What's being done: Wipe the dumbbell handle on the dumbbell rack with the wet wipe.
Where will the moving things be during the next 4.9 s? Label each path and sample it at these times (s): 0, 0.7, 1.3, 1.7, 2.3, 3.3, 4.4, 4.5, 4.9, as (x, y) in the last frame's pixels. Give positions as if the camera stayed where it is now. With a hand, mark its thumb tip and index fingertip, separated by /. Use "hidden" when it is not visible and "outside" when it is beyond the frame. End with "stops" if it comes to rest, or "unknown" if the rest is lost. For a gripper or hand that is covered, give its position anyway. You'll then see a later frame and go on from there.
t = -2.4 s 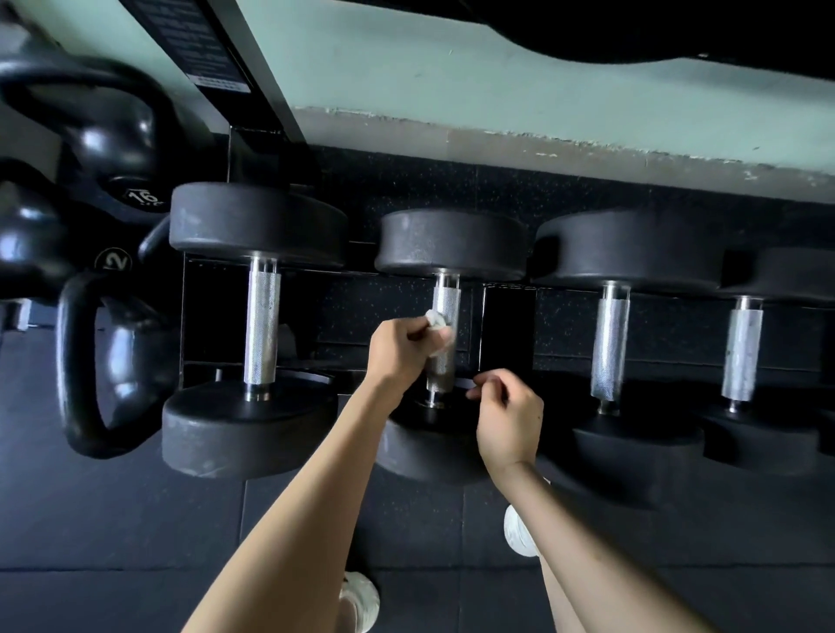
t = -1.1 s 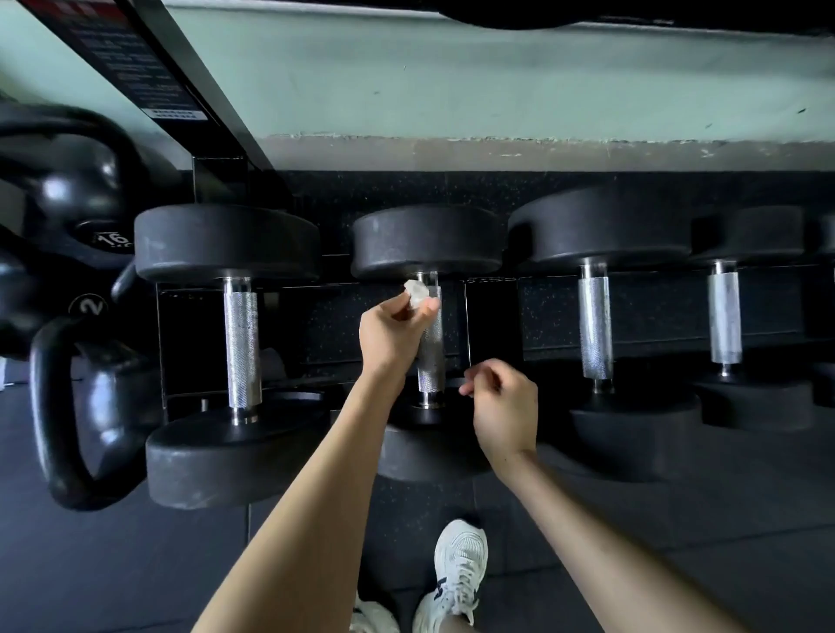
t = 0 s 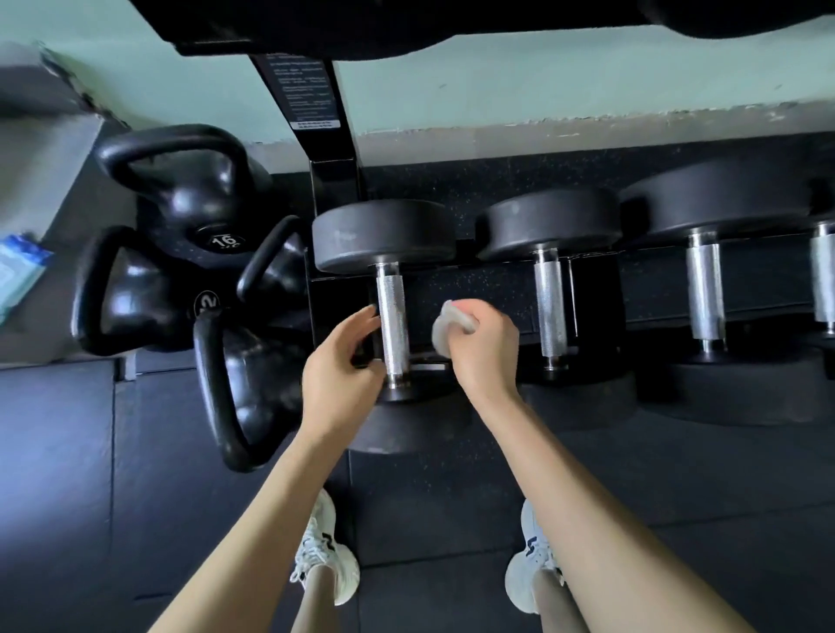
white wet wipe: (449, 326) (403, 335) (385, 285) (385, 280) (386, 285) (380, 290) (394, 359) (387, 328) (390, 361)
left hand: (371, 364)/(373, 306) (335, 351)/(351, 368) (343, 368)/(360, 387) (345, 374)/(353, 363) (350, 379)/(369, 371) (349, 378)/(355, 364) (331, 377)/(326, 359) stops
right hand: (461, 321)/(441, 318) (396, 329)/(393, 326) (382, 285)/(383, 296) (380, 277)/(410, 267) (370, 289)/(397, 272) (369, 270)/(396, 278) (382, 358)/(400, 361) (379, 333)/(393, 335) (377, 374)/(400, 372)

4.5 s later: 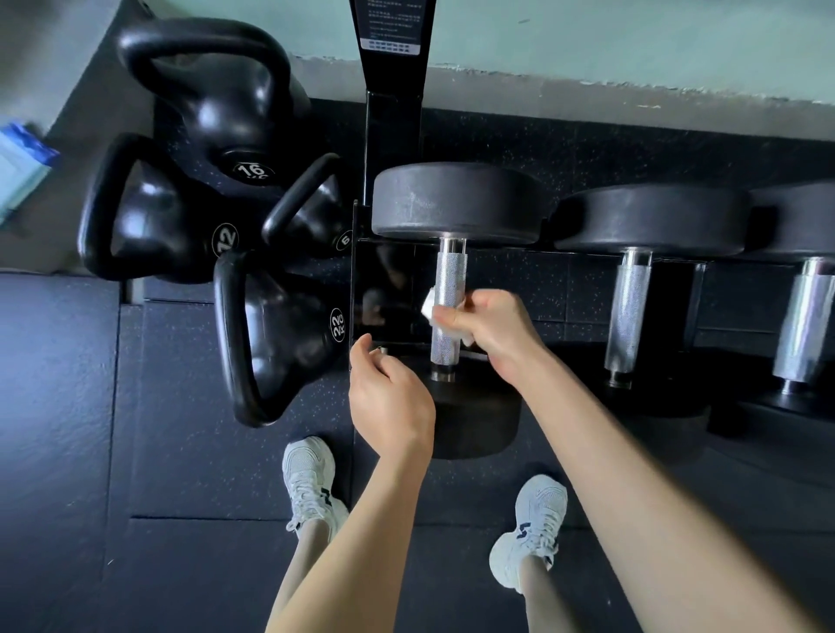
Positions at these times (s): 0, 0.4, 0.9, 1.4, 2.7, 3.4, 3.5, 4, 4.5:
white wet wipe: (440, 312) (439, 350) (441, 283) (458, 283) (447, 301) (443, 284) (443, 280) (444, 249) (441, 325)
left hand: (374, 358)/(366, 334) (375, 356)/(367, 333) (365, 366)/(375, 343) (364, 370)/(378, 347) (447, 292)/(429, 278) (450, 283)/(438, 297) (453, 281)/(433, 285) (455, 244)/(432, 245) (452, 320)/(448, 330)
right hand: (432, 317)/(444, 320) (422, 361)/(448, 363) (428, 278)/(437, 275) (459, 312)/(462, 244) (490, 342)/(478, 335) (491, 364)/(474, 376) stops

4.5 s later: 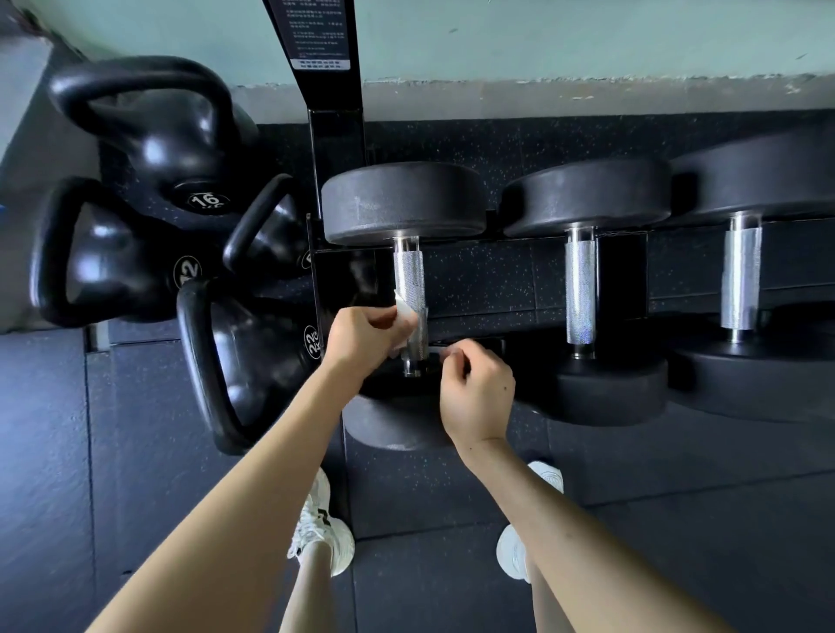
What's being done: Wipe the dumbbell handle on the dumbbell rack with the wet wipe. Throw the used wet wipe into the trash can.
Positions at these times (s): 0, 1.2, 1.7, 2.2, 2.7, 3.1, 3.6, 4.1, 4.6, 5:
white wet wipe: (406, 322) (400, 273) (401, 314) (405, 355) outside outside hidden outside outside outside
left hand: (416, 315)/(413, 326) (427, 286)/(404, 304) (427, 299)/(406, 335) (427, 372)/(415, 350) outside unknown
right hand: (462, 354)/(444, 362) (462, 350)/(446, 363) (462, 351)/(444, 361) (474, 347)/(472, 330) outside unknown

